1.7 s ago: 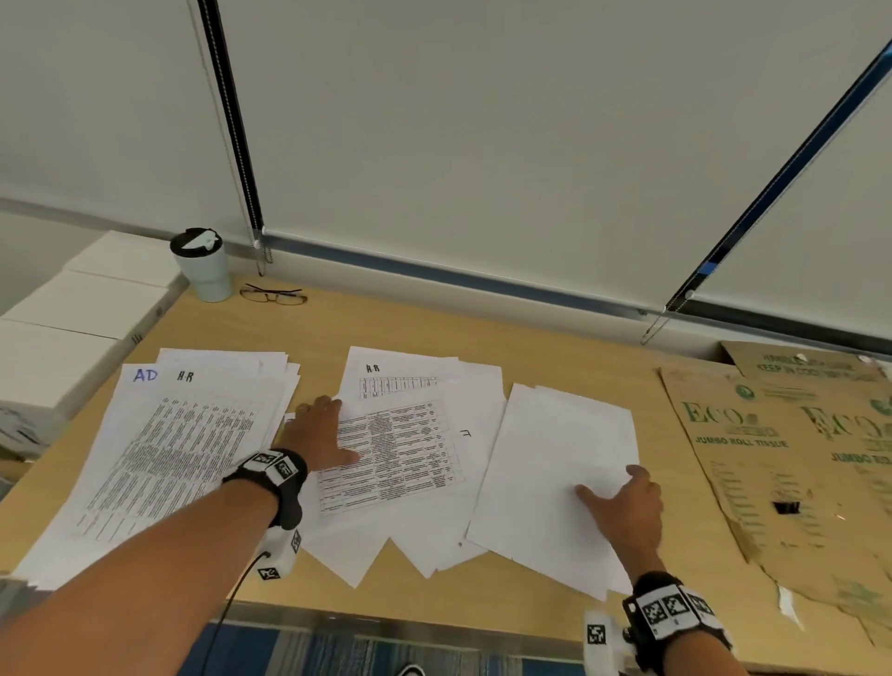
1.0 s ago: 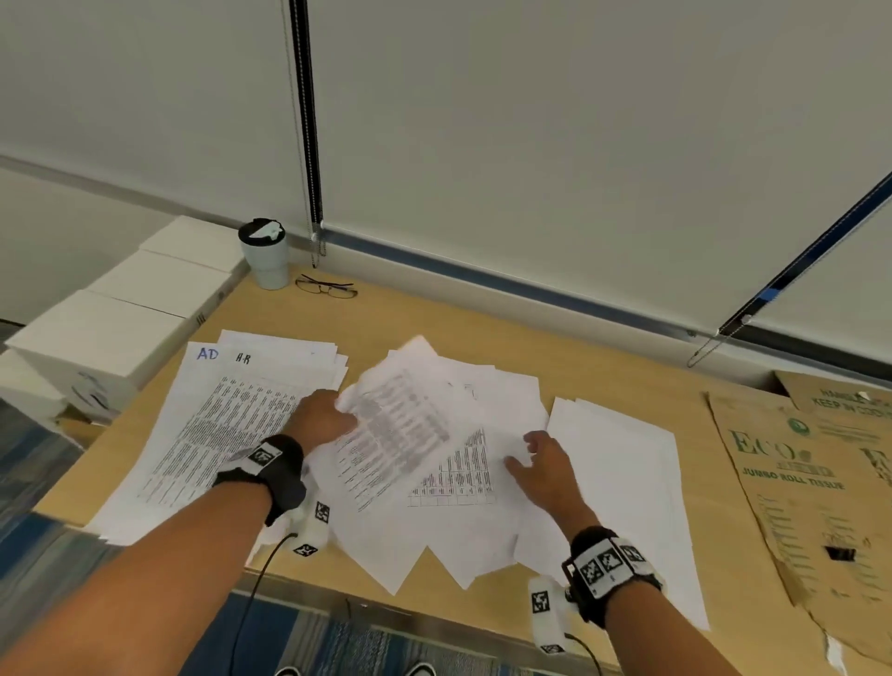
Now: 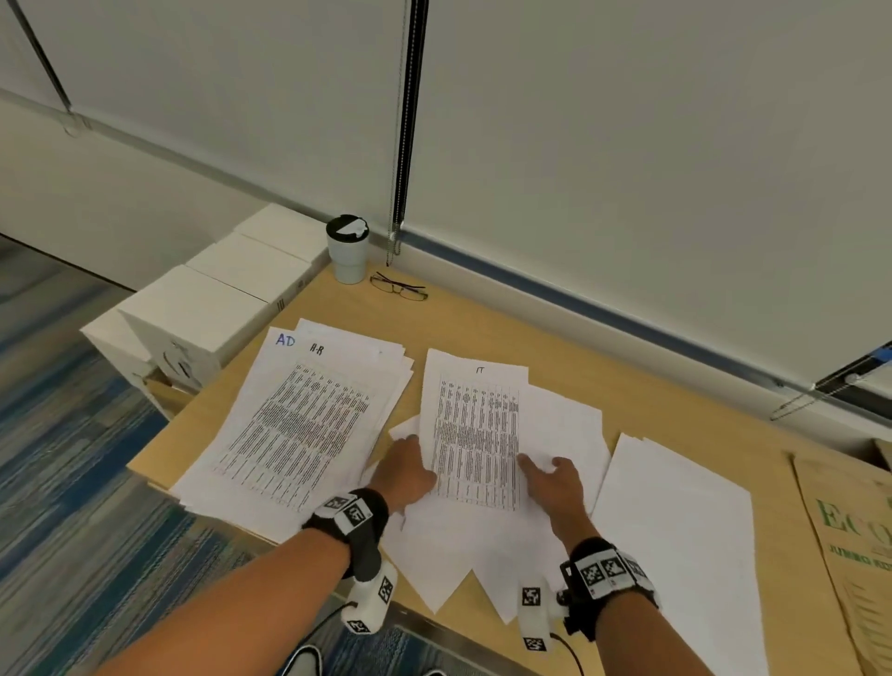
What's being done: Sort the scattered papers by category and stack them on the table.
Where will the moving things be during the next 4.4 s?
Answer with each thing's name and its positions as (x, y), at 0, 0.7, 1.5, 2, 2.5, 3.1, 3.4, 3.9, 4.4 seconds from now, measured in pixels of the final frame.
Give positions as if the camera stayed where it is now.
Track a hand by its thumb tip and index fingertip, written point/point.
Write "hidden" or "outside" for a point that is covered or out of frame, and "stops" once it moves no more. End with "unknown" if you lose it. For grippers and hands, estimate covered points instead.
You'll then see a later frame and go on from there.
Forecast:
printed sheets with small IT heading: (475, 439) (390, 401) (303, 420) (293, 413) (293, 413) (293, 413) (293, 413) hidden hidden
printed sheet with thin Admin heading: hidden (509, 445) (509, 445) (503, 452) (496, 468) (515, 400) (510, 438) (349, 409) (303, 425)
left hand: (431, 477)/(422, 464) (363, 415)/(361, 407) (300, 438)/(292, 397) (452, 450)/(414, 419) (432, 520)/(448, 455) (450, 412)/(460, 399) (446, 433)/(451, 421) (289, 417)/(286, 407) (319, 457)/(331, 422)
right hand: (514, 454)/(550, 462) (487, 470)/(506, 453) (438, 501)/(447, 467) (454, 521)/(475, 482) (475, 538)/(500, 493) (561, 467)/(620, 466) (516, 461)/(524, 443) (456, 483)/(500, 462) (469, 488)/(551, 471)

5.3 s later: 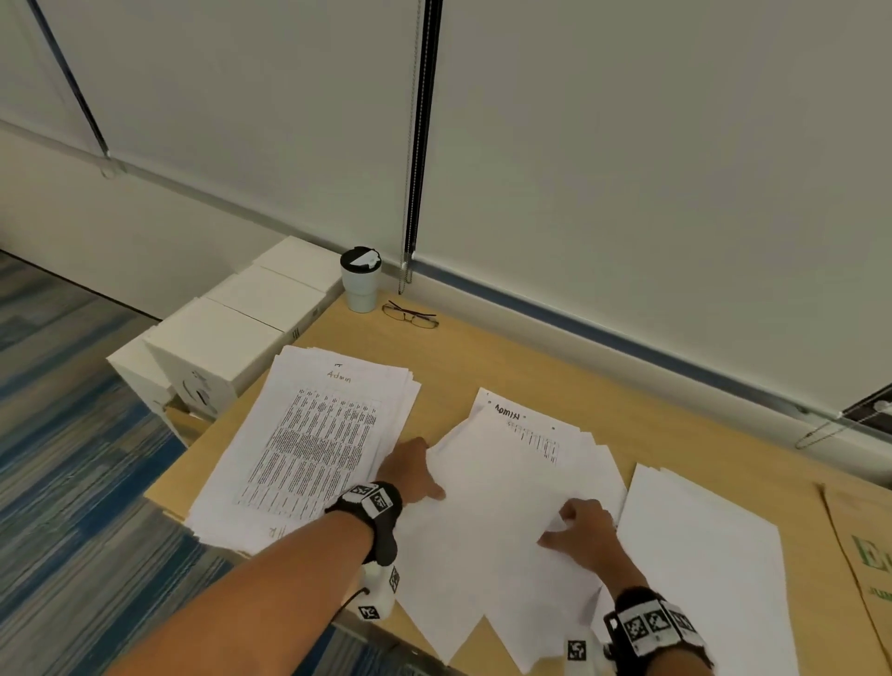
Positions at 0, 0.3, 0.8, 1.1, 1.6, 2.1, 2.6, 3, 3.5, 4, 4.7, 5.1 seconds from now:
bunch of blank white sheets: (495, 523) (523, 433) (499, 521) (512, 517) (591, 535) (707, 643) (688, 602) stops
printed sheet with bold ADMIN heading: (523, 425) (523, 425) (523, 425) (523, 425) (523, 425) (514, 489) (453, 466) (420, 443) (308, 443) hidden hidden hidden
printed sheet with HR heading: hidden hidden hidden hidden hidden hidden hidden (521, 448) (429, 475) (319, 460) (334, 456) (341, 455)
hole-punched printed sheet with IT heading: hidden hidden hidden hidden hidden hidden hidden (574, 516) (574, 516) (574, 516) (560, 518) (534, 542)
single blank white sheet: hidden hidden hidden hidden hidden hidden hidden hidden (458, 523) (458, 523) (458, 523) (473, 550)
left hand: (449, 495)/(424, 448) (477, 401)/(475, 394) (404, 517)/(434, 502) (392, 521)/(406, 466) (470, 488)/(442, 449) (479, 507)/(449, 459) (417, 484)/(401, 462) (379, 465)/(376, 450) (269, 446)/(262, 426) (256, 457)/(245, 438) (415, 476)/(416, 461) (492, 526)/(464, 452)
right hand: (532, 542)/(563, 529) (570, 458)/(584, 467) (537, 496)/(533, 489) (538, 519)/(551, 534) (635, 562)/(647, 537) outside (544, 563)/(557, 529) (482, 494)/(502, 499) (446, 421)/(460, 405) (260, 446)/(297, 418) (509, 533)/(522, 506) (528, 614)/(537, 554)

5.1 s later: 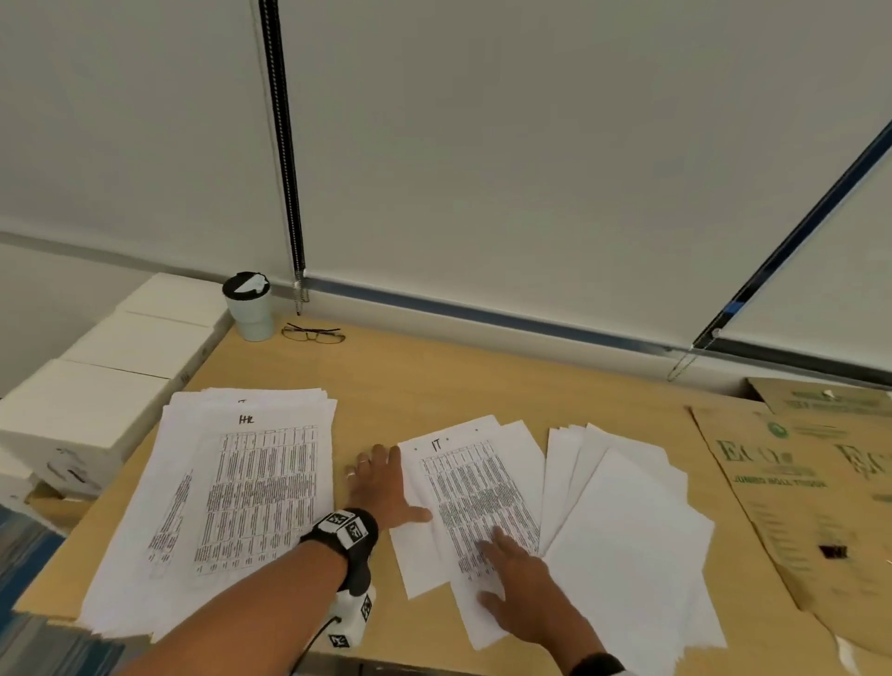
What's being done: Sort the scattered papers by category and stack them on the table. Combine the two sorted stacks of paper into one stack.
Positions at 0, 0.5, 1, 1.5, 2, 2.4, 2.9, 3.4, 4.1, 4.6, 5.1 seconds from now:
thick stack of printed papers: (223, 502) (223, 502) (223, 502) (223, 502) (223, 502) (223, 507) (264, 498) (350, 491) (382, 505) stops
stack of blank white papers: (627, 544) (627, 544) (627, 544) (627, 544) (627, 544) (627, 544) (627, 544) (627, 544) (626, 554) (571, 597) (552, 583)
bunch of blank white sheets: (627, 557) (627, 557) (627, 557) (627, 557) (627, 557) (627, 557) (627, 557) (627, 557) (629, 574) (575, 620) (554, 599)
hole-punched printed sheet with IT heading: (477, 523) (440, 507) (421, 503) (348, 473) (310, 472) (327, 467) hidden hidden hidden hidden hidden
single blank white sheet: (415, 546) (370, 504) (300, 423) (127, 425) (121, 469) (194, 490) (261, 493) (351, 487) (387, 505) stops
left hand: (432, 519)/(393, 456) (353, 475)/(351, 465) (232, 479)/(232, 473) (57, 510)/(61, 511) (57, 520)/(71, 521) (136, 517)/(118, 524) (234, 531)/(201, 471) (335, 505)/(287, 460) (523, 540)/(511, 507) (514, 557)/(483, 521) (514, 573)/(484, 536)
right hand: (479, 590)/(478, 532) (462, 532)/(512, 484) (445, 529)/(470, 514) (378, 471)/(390, 473) (341, 484)/(344, 498) (298, 516)/(319, 514) (298, 523)/(332, 489) (386, 526)/(401, 511) (633, 611)/(697, 609) (607, 625)/(628, 626) (572, 590)/(612, 567)

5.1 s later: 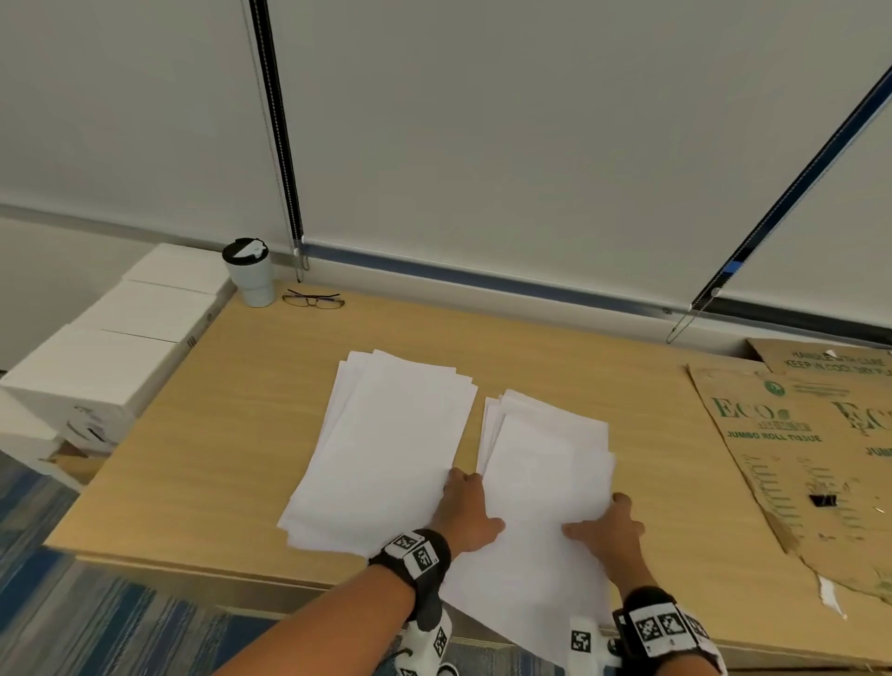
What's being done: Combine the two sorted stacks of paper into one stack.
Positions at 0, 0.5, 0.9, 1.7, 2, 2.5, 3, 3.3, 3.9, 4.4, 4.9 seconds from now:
thick stack of printed papers: (383, 449) (383, 449) (383, 449) (379, 453) (382, 452) (472, 452) (598, 373) (589, 404) (569, 427) stops
stack of blank white papers: (537, 518) (511, 438) (387, 398) hidden hidden hidden hidden hidden hidden hidden hidden
bunch of blank white sheets: (537, 530) (511, 450) (387, 402) hidden hidden hidden hidden hidden hidden hidden hidden
left hand: (504, 515)/(477, 484) (407, 433)/(403, 417) (328, 415)/(311, 416) (353, 435)/(326, 432) (365, 432)/(327, 430) (453, 445)/(449, 422) (562, 393)/(551, 353) (562, 389)/(548, 350) (523, 395)/(511, 369) (528, 382)/(489, 335) (526, 397)/(507, 351)
right hand: (560, 532)/(600, 512) (578, 449)/(584, 433) (478, 423)/(483, 419) (410, 467)/(427, 433) (418, 464)/(442, 440) (490, 439)/(517, 427) (631, 402)/(661, 387) (631, 403)/(656, 382) (628, 408)/(643, 380) (638, 400)/(654, 376) (629, 406)/(654, 380)

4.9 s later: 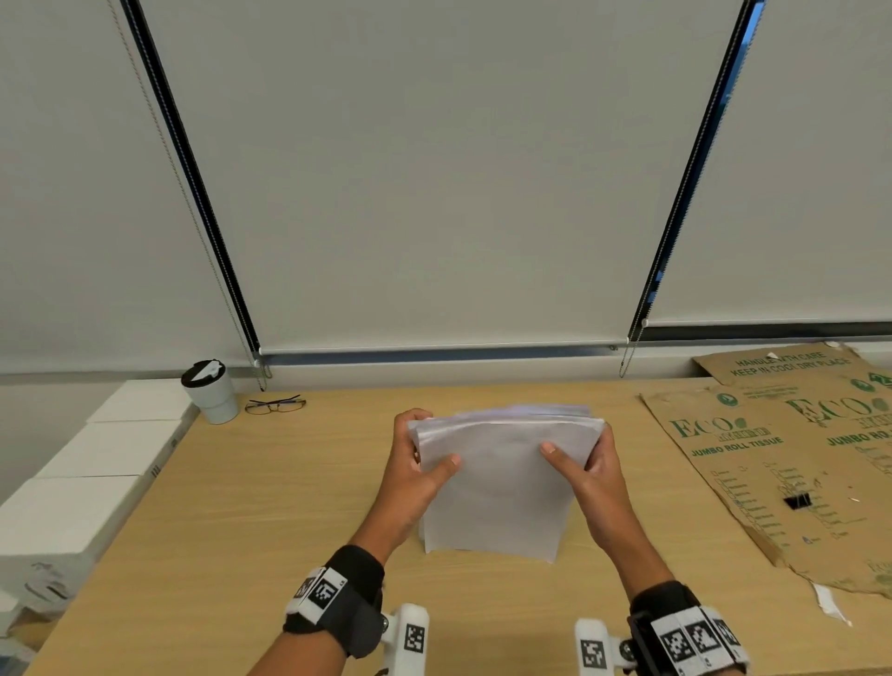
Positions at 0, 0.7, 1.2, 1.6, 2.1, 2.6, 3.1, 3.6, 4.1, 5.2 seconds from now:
thick stack of printed papers: (499, 481) (487, 495) (482, 487) (480, 488) (487, 486) (487, 496) (489, 505) (487, 507) (480, 503) (485, 494)
left hand: (457, 458)/(433, 418) (467, 470)/(455, 447) (462, 470)/(451, 431) (457, 471)/(450, 435) (469, 474)/(460, 441) (455, 458)/(442, 435) (459, 488)/(452, 469) (457, 502)/(448, 476) (456, 458)/(451, 439) (460, 496)/(446, 467)
right hand: (547, 447)/(568, 417) (520, 460)/(528, 443) (516, 448)/(525, 432) (556, 412)/(552, 442) (508, 477)/(521, 439) (514, 469)/(528, 444) (506, 569)/(515, 535) (505, 568)/(515, 528) (512, 462)/(528, 461) (502, 545)/(514, 515)

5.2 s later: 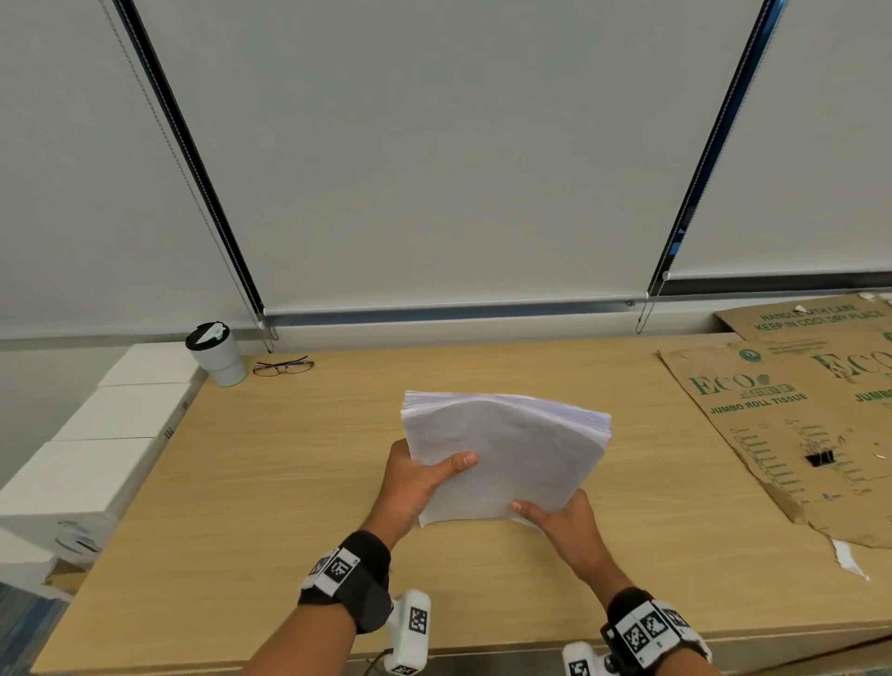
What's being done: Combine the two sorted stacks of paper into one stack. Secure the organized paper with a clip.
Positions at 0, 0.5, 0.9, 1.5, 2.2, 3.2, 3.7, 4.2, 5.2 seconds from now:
black binder clip: (819, 459) (819, 459) (819, 459) (819, 459) (800, 462) (585, 497) (555, 314) (400, 324) (367, 335)
thick stack of printed papers: (499, 456) (495, 456) (498, 455) (577, 448) (594, 464) (481, 459) (447, 457) (398, 440) (357, 420)
left hand: (474, 459)/(458, 429) (471, 427)/(461, 399) (477, 403)/(461, 394) (593, 388)/(561, 388) (616, 403)/(567, 393) (452, 414)/(437, 393) (433, 403)/(419, 392) (390, 389)/(377, 384) (351, 373)/(341, 366)
right hand: (516, 505)/(528, 476) (556, 418)/(550, 406) (563, 409)/(554, 394) (709, 423)/(717, 419) (812, 465)/(799, 454) (586, 483)/(587, 494) (576, 308)/(564, 301) (423, 329)/(440, 298) (389, 334)/(418, 318)

